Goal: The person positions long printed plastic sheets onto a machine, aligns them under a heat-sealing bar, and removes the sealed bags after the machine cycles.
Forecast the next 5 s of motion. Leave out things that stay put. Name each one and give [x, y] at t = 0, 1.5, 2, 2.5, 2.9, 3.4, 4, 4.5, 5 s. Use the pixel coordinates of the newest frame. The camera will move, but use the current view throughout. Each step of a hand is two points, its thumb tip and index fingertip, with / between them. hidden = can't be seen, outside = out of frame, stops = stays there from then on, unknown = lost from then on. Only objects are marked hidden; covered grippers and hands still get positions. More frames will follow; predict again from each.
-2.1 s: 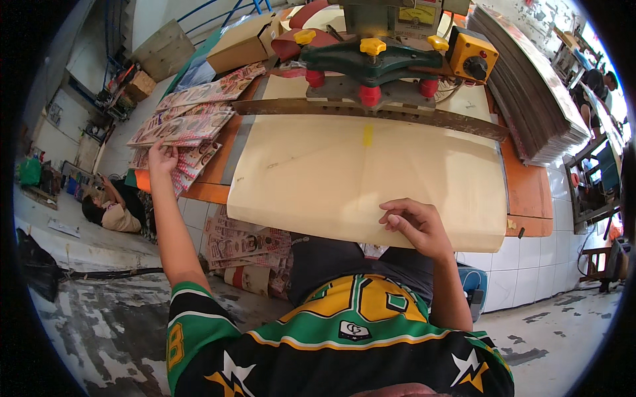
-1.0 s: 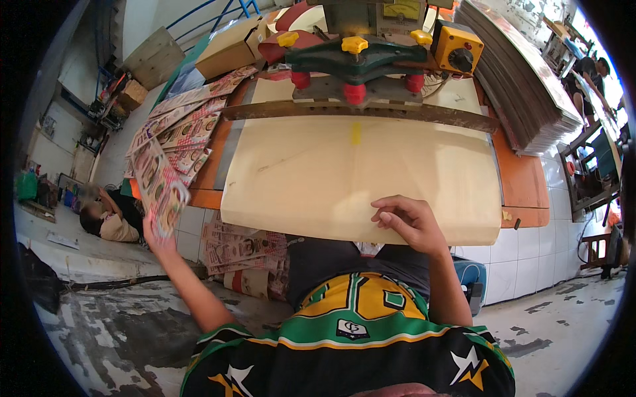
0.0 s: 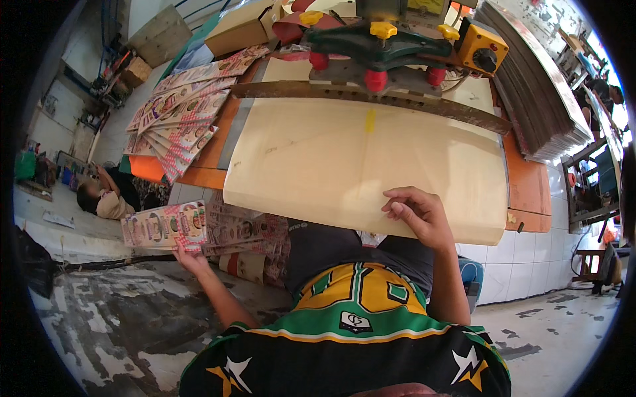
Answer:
long printed pink plastic-sleeved sheet: [547, 66] [547, 66] [547, 66] [547, 66] [547, 66] [547, 66] [560, 66] [574, 86] [576, 106]
left hand: [177, 241]/[172, 236] [151, 205]/[175, 213] [157, 393]/outside outside/[437, 392] [370, 389]/[447, 348] [268, 349]/[277, 370] [320, 304]/[351, 301] [348, 293]/[367, 285] [365, 290]/[383, 279]
right hand: [395, 206]/[388, 196] [394, 208]/[386, 196] [396, 208]/[388, 197] [395, 209]/[387, 197] [402, 208]/[391, 196] [565, 134]/[548, 121] [571, 110]/[554, 98] [593, 163]/[582, 155] [597, 192]/[588, 180]

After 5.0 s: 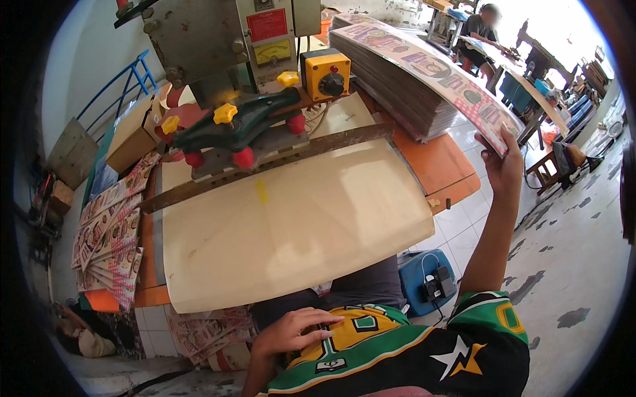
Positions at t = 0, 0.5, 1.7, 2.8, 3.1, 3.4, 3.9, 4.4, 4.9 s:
long printed pink plastic-sleeved sheet: [437, 70] [466, 83] [289, 205] [290, 214] [292, 210] [295, 209] [289, 204] [285, 202] [282, 198]
left hand: [330, 336]/[342, 319] [319, 331]/[329, 315] [155, 226]/[163, 221] [165, 225]/[168, 217] [175, 231]/[167, 217] [182, 233]/[179, 218] [183, 235]/[180, 222] [177, 231]/[170, 216] [178, 231]/[172, 220]
right hand: [506, 126]/[492, 121] [517, 189]/[512, 175] [399, 154]/[384, 140] [381, 153]/[375, 148] [380, 154]/[388, 145] [383, 152]/[389, 152] [387, 158]/[387, 153] [381, 162]/[379, 157] [374, 165]/[375, 153]

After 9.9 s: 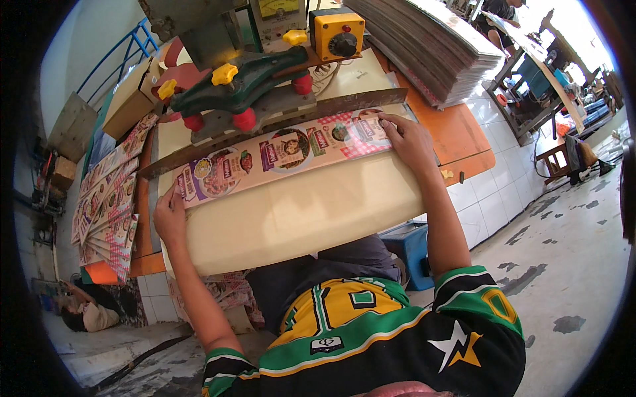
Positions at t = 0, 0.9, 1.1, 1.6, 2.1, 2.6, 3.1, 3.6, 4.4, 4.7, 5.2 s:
left hand: [175, 192]/[173, 183] [177, 197]/[174, 184] [177, 202]/[174, 189] stops

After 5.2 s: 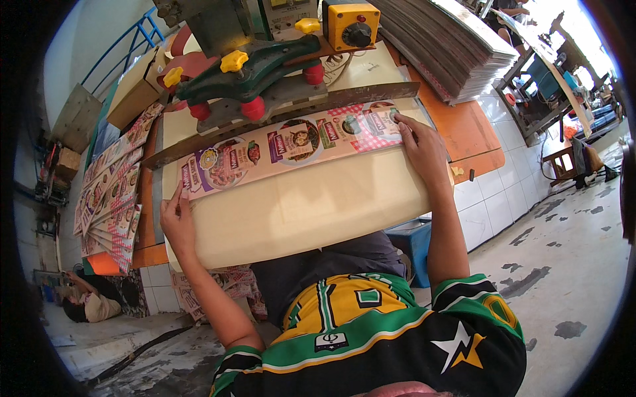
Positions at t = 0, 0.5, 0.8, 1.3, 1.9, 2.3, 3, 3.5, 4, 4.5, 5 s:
left hand: [184, 193]/[179, 181] [184, 193]/[179, 181] [184, 193]/[180, 181] [184, 194]/[179, 181] [184, 193]/[179, 182] [184, 193]/[179, 181] [184, 194]/[179, 181] [185, 192]/[180, 178] [182, 174]/[181, 161] stops
right hand: [403, 126]/[400, 118] [403, 126]/[400, 118] [404, 126]/[400, 118] [404, 127]/[401, 118] [403, 126]/[400, 117] [403, 126]/[401, 116] [403, 126]/[400, 118] [403, 126]/[401, 119] [394, 112]/[391, 106] stops

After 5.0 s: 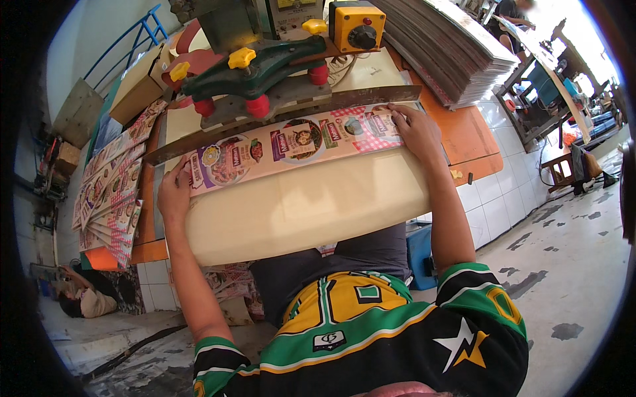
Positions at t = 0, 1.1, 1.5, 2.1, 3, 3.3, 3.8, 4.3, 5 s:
long printed pink plastic-sleeved sheet: [296, 140] [296, 142] [296, 142] [297, 143] [292, 149] [289, 145] [289, 142] [292, 157] [293, 159]
left hand: [184, 170]/[183, 156] [181, 171]/[177, 156] [181, 169]/[175, 156] [176, 171]/[172, 159] [153, 183]/[135, 170] [148, 184]/[130, 174] [148, 183]/[130, 177] [137, 194]/[130, 182] [136, 199]/[141, 183]
right hand: [395, 113]/[394, 108] [398, 114]/[397, 102] [403, 113]/[399, 99] [408, 111]/[403, 98] [427, 113]/[413, 117] [430, 112]/[415, 112] [425, 113]/[415, 108] [435, 116]/[419, 117] [438, 114]/[422, 120]

